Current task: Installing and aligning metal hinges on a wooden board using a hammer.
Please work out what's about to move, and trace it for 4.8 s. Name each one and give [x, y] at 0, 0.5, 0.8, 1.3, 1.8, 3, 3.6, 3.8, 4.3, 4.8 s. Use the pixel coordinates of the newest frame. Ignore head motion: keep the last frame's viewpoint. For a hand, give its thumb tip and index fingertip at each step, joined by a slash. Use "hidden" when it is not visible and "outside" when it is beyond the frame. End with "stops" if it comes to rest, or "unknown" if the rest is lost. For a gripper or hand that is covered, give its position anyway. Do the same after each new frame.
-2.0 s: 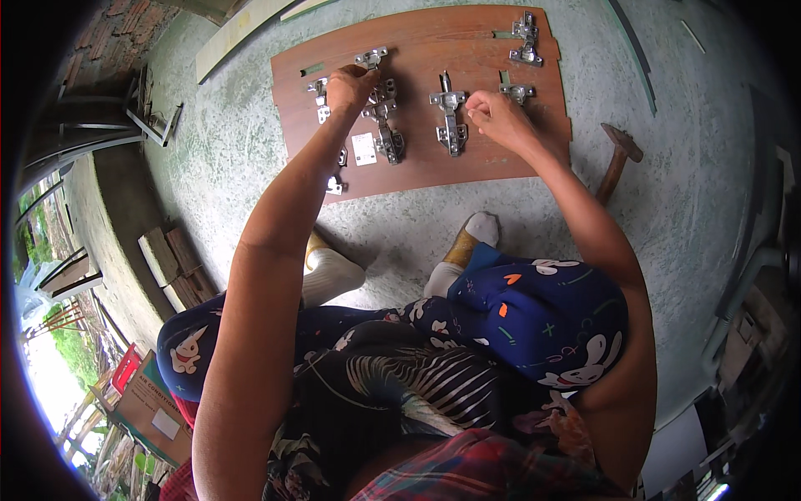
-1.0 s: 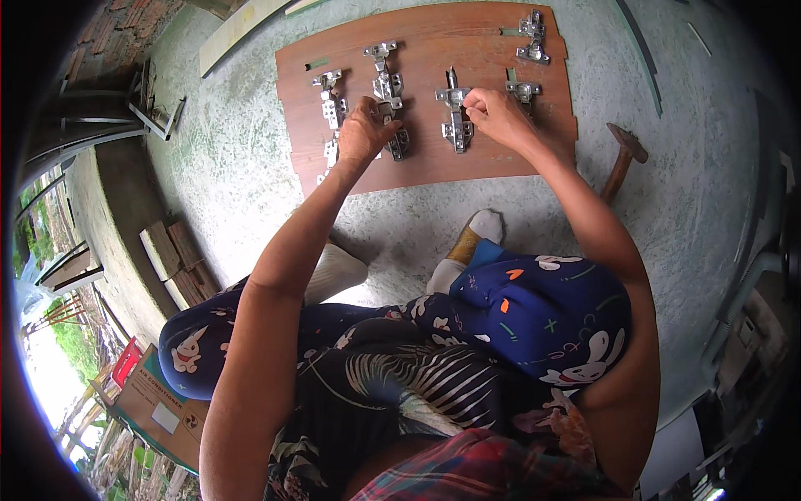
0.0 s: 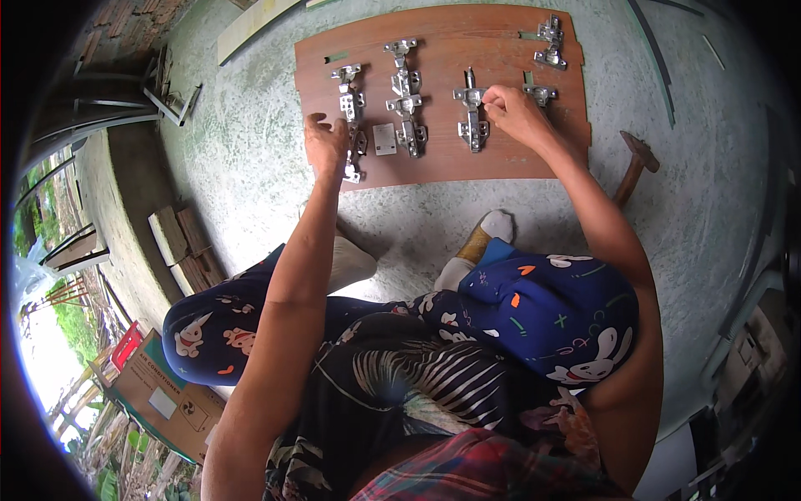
metal cabinet hinge: [354, 153] [335, 140] [337, 141] [339, 136] [352, 129] [357, 132] stops
metal cabinet hinge: [349, 91] [349, 91] [349, 91] [349, 91] [349, 91] [349, 91] [350, 83] [345, 74] [347, 75] [349, 80]
left hand: [339, 117]/[319, 117] [343, 143]/[347, 140] [355, 147]/[347, 145] [341, 143]/[329, 147] [357, 137]/[345, 143] [361, 142]/[351, 142] [352, 102]/[332, 103] [351, 93]/[339, 97] [354, 95]/[342, 96] [346, 96]/[331, 104]

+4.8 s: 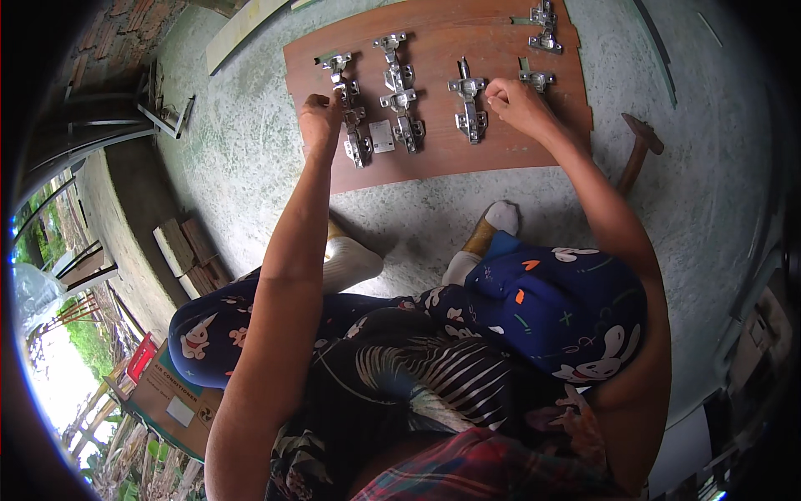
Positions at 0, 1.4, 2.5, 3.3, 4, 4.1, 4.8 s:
metal cabinet hinge: [543, 26] [533, 29] [529, 46] stops
left hand: [342, 95]/[328, 103] [409, 132]/[407, 130] [474, 60]/[474, 55] [517, 55]/[532, 47] [505, 44]/[519, 30] [489, 35]/[502, 20] [467, 73]/[467, 60]
right hand: [489, 101]/[489, 95] [532, 32]/[542, 35] [529, 103]/[543, 108] [534, 108]/[543, 113] [525, 108]/[541, 114] stops

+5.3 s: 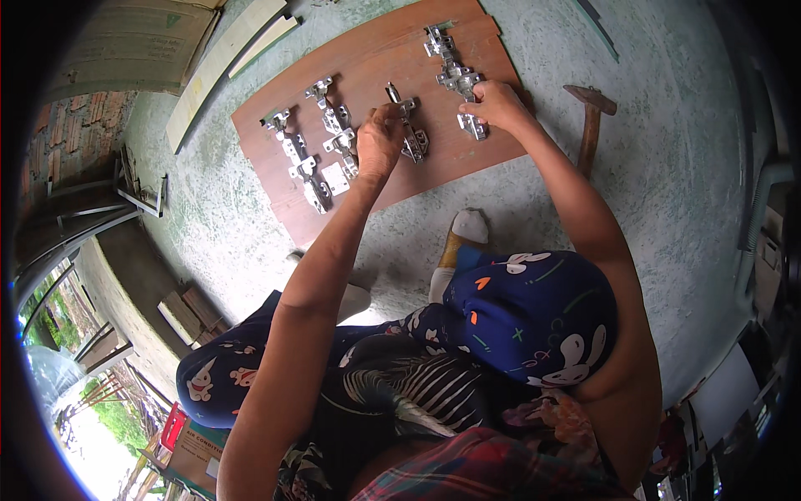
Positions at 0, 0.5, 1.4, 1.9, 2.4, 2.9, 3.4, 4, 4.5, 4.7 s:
metal cabinet hinge: [443, 53] [443, 53] [440, 49] [444, 40] [458, 36] [457, 35] [449, 43] [448, 33] [423, 31] [418, 33]
left hand: [400, 120]/[397, 108] [391, 127]/[386, 110] [422, 172]/[398, 133] [419, 171]/[398, 133] [417, 170]/[396, 133] [418, 168]/[398, 131] [390, 109]/[384, 104] [393, 96]/[384, 94] stops
right hand: [461, 108]/[480, 110] [461, 110]/[480, 107] [438, 62]/[454, 56] [451, 47]/[457, 41] [454, 42]/[475, 25] [450, 46]/[466, 35] [447, 55]/[458, 41] [446, 45]/[456, 33] [446, 21]/[438, 18] [439, 21]/[430, 19]

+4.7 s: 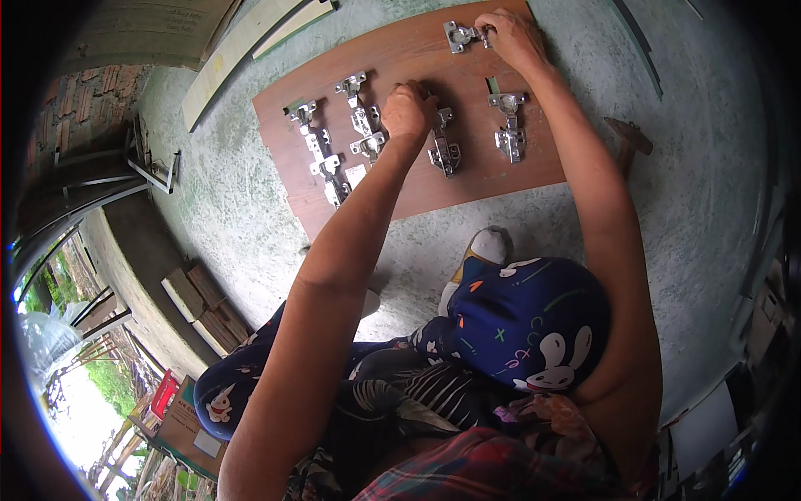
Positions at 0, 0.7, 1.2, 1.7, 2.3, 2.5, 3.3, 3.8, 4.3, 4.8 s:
metal cabinet hinge: [467, 36] [484, 49] [487, 57] [485, 56] [491, 51] [489, 51] [486, 55] [485, 55] [487, 55] [487, 36]
left hand: [433, 100]/[421, 97] [435, 100]/[422, 96] [434, 99]/[421, 95] [418, 102]/[408, 97] [507, 155]/[522, 145] [509, 156]/[517, 145] [503, 155]/[521, 142] [505, 156]/[523, 143] [498, 176]/[517, 155] [468, 188]/[482, 162]
right hand: [490, 27]/[481, 22] [485, 59]/[493, 53] [488, 67]/[497, 62] [486, 64]/[495, 58] [491, 58]/[497, 51] [490, 59]/[500, 52] [485, 65]/[492, 57] [486, 65]/[493, 52] [485, 64]/[494, 57] [503, 41]/[497, 30]

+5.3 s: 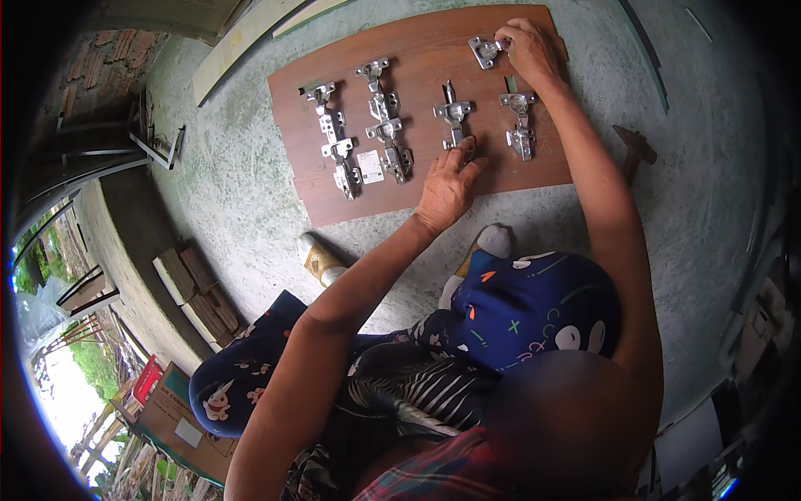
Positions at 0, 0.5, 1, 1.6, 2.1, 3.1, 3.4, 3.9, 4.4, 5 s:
metal cabinet hinge: [489, 49] [499, 47] [503, 57] [506, 62] [505, 60] [513, 48] [517, 49] [517, 49] [507, 44] [513, 79]
left hand: [468, 184]/[483, 160] [468, 179]/[484, 156] [471, 181]/[485, 161] [473, 182]/[486, 161] [471, 181]/[485, 161] [474, 180]/[489, 162] [478, 183]/[494, 165] [461, 175]/[476, 158] [444, 175]/[456, 159] [456, 178]/[470, 162]
right hand: [511, 39]/[499, 33] [493, 49]/[492, 48] [507, 71]/[498, 65] [509, 78]/[499, 73] [505, 62]/[515, 55] [506, 42]/[517, 43] [538, 45]/[551, 45] [531, 88]/[541, 90] [505, 51]/[518, 39] [534, 78]/[520, 71]

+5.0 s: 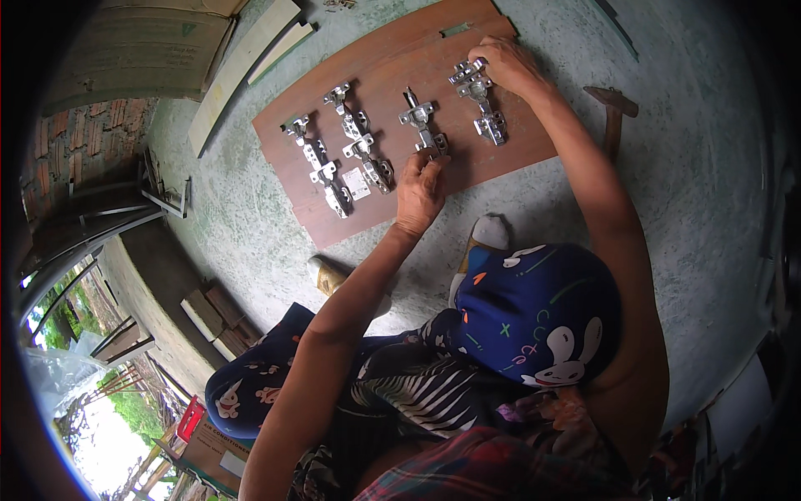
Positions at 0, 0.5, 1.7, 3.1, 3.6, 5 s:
metal cabinet hinge: [469, 69] [469, 70] [480, 72] [485, 71] stops
hammer with wooden handle: [612, 121] [612, 121] [612, 121] [612, 121] [612, 121] [548, 119]
left hand: [436, 177]/[445, 159] [438, 178]/[447, 159] [441, 177]/[450, 158] [447, 176]/[459, 158] [437, 168]/[447, 150] [483, 118]/[466, 68]
right hand: [492, 63]/[476, 59] [484, 68]/[475, 61] [496, 65]/[488, 53] [519, 81]/[516, 69] [561, 98]/[564, 89] [536, 134]/[541, 135]

